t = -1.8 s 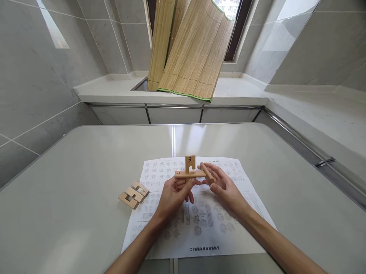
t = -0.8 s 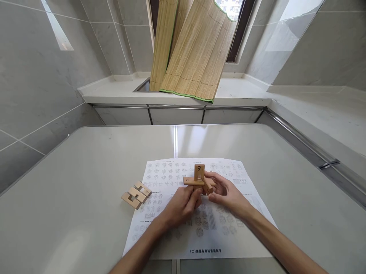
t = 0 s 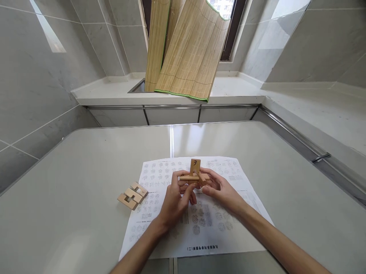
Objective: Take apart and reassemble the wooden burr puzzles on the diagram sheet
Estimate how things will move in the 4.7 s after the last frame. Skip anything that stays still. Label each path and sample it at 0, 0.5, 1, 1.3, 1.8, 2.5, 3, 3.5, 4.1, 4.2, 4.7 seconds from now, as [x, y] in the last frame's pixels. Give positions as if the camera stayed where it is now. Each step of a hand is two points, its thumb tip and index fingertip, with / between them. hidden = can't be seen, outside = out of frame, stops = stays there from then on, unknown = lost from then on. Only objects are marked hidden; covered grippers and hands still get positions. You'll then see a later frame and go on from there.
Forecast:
dark wooden notched piece marked 3: [195, 169] [195, 172] [194, 173] [197, 176] [196, 180] [196, 185] [198, 186] [199, 177] [223, 159] [224, 159] [227, 156]
dark wooden slotted piece: [190, 178] [193, 180] [193, 182] [194, 183] [194, 188] [193, 192] [195, 191] [200, 181] [224, 161] [224, 161] [228, 160]
dark wooden notched piece: [202, 179] [203, 180] [203, 181] [205, 180] [203, 182] [204, 185] [205, 187] [202, 182] [226, 163] [226, 163] [229, 160]
left hand: [197, 183]/[190, 176] [198, 185]/[184, 163] [200, 188]/[187, 161] [198, 188]/[189, 163] [198, 194]/[191, 166] [204, 208]/[193, 169] [206, 206]/[198, 173] [201, 200]/[192, 166] [195, 197]/[194, 172] stops
right hand: [200, 188]/[197, 167] [199, 192]/[196, 170] [201, 192]/[195, 173] [204, 187]/[196, 173] [205, 185]/[196, 183] [202, 194]/[195, 188] [203, 198]/[194, 179] [201, 191]/[199, 170] [216, 165]/[229, 154] [217, 165]/[230, 153] [224, 162]/[235, 152]

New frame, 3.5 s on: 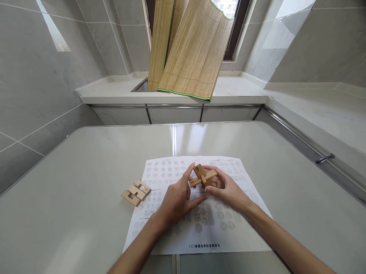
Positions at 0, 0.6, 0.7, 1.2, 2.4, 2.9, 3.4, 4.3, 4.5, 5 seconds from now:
dark wooden notched piece marked 3: [202, 175] [226, 158] [226, 158] [230, 156] stops
dark wooden slotted piece: [202, 179] [226, 160] [227, 160] [230, 159] stops
dark wooden notched piece: [205, 180] [228, 162] [228, 162] [231, 159] stops
pale wooden notched block: [131, 198] [131, 198] [131, 198] [131, 198] [135, 195] [190, 189] [186, 188] [194, 187] [194, 191] [195, 185]
pale wooden notched block: [137, 193] [137, 193] [137, 193] [137, 193] [139, 191] [194, 187] [192, 187] [200, 186] [204, 190] [201, 180]
pale wooden notched block: [143, 187] [143, 187] [143, 187] [143, 187] [144, 188] [201, 189] [201, 189] [200, 178] [198, 183] [198, 183]
left hand: [204, 198]/[194, 165] [197, 194]/[196, 170] [197, 195]/[197, 171] [197, 194]/[198, 172] [152, 192]/[136, 176] [202, 200]/[198, 171] [196, 204]/[189, 177] [201, 198]/[197, 177] [204, 201]/[201, 179] [205, 197]/[195, 171]
right hand: [204, 188]/[201, 168] [219, 164]/[231, 153] [219, 164]/[232, 153] [227, 161]/[237, 151] [207, 184]/[203, 187] [207, 181]/[204, 183] [201, 195]/[198, 176] [197, 193]/[204, 177] [196, 193]/[203, 187] [207, 179]/[201, 182]

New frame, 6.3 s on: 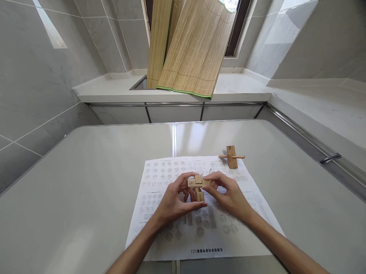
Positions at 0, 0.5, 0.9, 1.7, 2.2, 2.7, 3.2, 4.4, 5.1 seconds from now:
pale wooden notched block: [198, 187] [199, 187] [181, 171] [188, 176] [196, 182] [197, 183] [200, 186] [200, 186] [204, 176]
pale wooden notched block: [198, 183] [199, 182] [179, 167] [187, 172] [193, 177] [193, 179] [194, 181] [197, 183] [203, 176]
pale wooden notched block: [202, 196] [202, 196] [194, 190] [205, 180] [204, 184] [202, 185] [202, 188] [202, 185] [202, 179]
left hand: [208, 207]/[201, 177] [208, 206]/[200, 177] [190, 178]/[177, 163] [198, 185]/[186, 166] [204, 195]/[194, 172] [206, 197]/[196, 172] [207, 201]/[199, 175] [208, 202]/[200, 172] [202, 190]/[191, 167]
right hand: [204, 186]/[204, 182] [204, 185]/[203, 180] [199, 197]/[199, 188] [206, 187]/[205, 167] [205, 189]/[201, 176] [205, 188]/[201, 178] [205, 190]/[199, 180] [207, 183]/[202, 178] [210, 172]/[210, 174]

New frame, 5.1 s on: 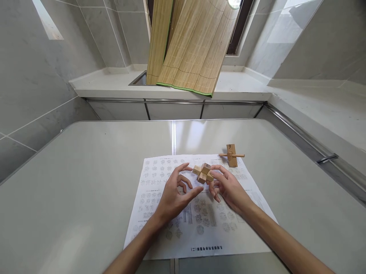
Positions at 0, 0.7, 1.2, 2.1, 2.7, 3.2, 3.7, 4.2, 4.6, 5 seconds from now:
dark wooden notched piece marked 3: [232, 155] [232, 155] [232, 155] [232, 155] [234, 152] [235, 150] [194, 184] [196, 185] [192, 183] [197, 174]
dark wooden slotted piece: [232, 155] [232, 155] [232, 155] [232, 155] [235, 154] [234, 150] [194, 189] [197, 190] [196, 190] [192, 183]
dark wooden notched piece: [232, 156] [232, 156] [232, 156] [232, 156] [235, 153] [238, 146] [195, 178] [202, 180] stops
pale wooden notched block: [204, 174] [216, 159] [216, 155] stops
pale wooden notched block: [202, 174] [215, 159] [216, 155] stops
pale wooden notched block: [202, 177] [216, 160] [216, 156] stops
left hand: [202, 187]/[191, 165] [200, 184]/[195, 171] [199, 183]/[196, 176] [177, 165]/[179, 170] [178, 166]/[180, 171] [183, 170]/[183, 175] [204, 204]/[194, 168] [207, 214]/[198, 168] [205, 214]/[200, 170] [195, 188]/[194, 176]
right hand: [210, 170]/[210, 172] [221, 160]/[218, 161] [214, 167]/[215, 155] [225, 159]/[222, 163] [232, 154]/[229, 159] [225, 159]/[219, 167] [195, 195]/[195, 200] [207, 186]/[204, 196] [206, 185]/[199, 193] [202, 188]/[200, 196]

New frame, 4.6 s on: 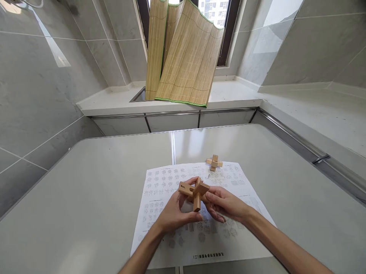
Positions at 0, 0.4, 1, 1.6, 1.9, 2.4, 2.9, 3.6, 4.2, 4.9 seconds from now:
dark wooden notched piece marked 3: [192, 193] [196, 184] [194, 182] [198, 173] [201, 173] [197, 181] [198, 183] [199, 187] [202, 198] [201, 193]
dark wooden slotted piece: [197, 199] [193, 192] [192, 193] [204, 179] [204, 179] [203, 184] [204, 186] [206, 190] [208, 199] [211, 193]
dark wooden notched piece: [201, 189] [202, 187] [200, 187] [196, 188] [184, 182] [162, 178] [153, 176] [148, 177] stops
left hand: [204, 221]/[198, 179] [194, 197]/[194, 185] [189, 192]/[198, 182] [186, 184]/[193, 189] [173, 174]/[177, 176] [153, 173]/[155, 171] [147, 176]/[146, 180] [163, 178]/[164, 181] [193, 192]/[196, 197] [190, 187]/[194, 192]
right hand: [205, 193]/[199, 202] [201, 197]/[201, 204] [200, 196]/[197, 203] [205, 188]/[201, 194] [207, 182]/[204, 190] [208, 183]/[213, 196] [209, 183]/[209, 197] [209, 185]/[211, 199] [213, 196]/[203, 187] [210, 193]/[204, 182]

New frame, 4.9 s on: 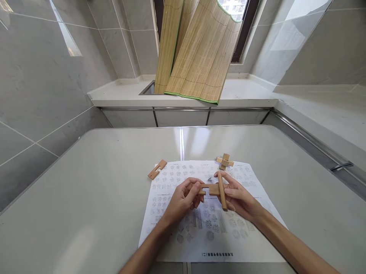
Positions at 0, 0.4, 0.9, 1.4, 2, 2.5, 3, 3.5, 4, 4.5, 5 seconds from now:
dark wooden notched piece marked 3: [211, 190] [213, 189] [208, 190] [196, 181] [202, 189] [201, 191] [198, 183] [184, 171] [171, 170] [170, 167] [171, 166]
dark wooden slotted piece: [222, 190] [224, 191] [230, 193] [215, 193] [212, 194] [209, 199] [202, 190] [189, 176] [177, 173] stops
dark wooden notched piece: [157, 169] [157, 169] [157, 169] [157, 169] [157, 169] [157, 169] [157, 169] [157, 169] [157, 169] [164, 164] [165, 163]
left hand: [202, 182]/[204, 188] [203, 182]/[204, 187] [199, 180]/[201, 186] [192, 179]/[192, 181] [200, 192]/[199, 191] [203, 195]/[201, 187] [198, 198]/[205, 181] [180, 187]/[191, 172] [174, 178]/[178, 167] [172, 175]/[167, 163] [175, 175]/[179, 168]
right hand: [224, 190]/[215, 178] [224, 188]/[219, 177] [224, 190]/[217, 180] [214, 182]/[215, 186] [214, 184]/[214, 182] [212, 184]/[211, 185] [208, 189]/[204, 184] [211, 189]/[207, 181] [211, 191]/[206, 184] [212, 192]/[205, 186] [214, 188]/[208, 187]

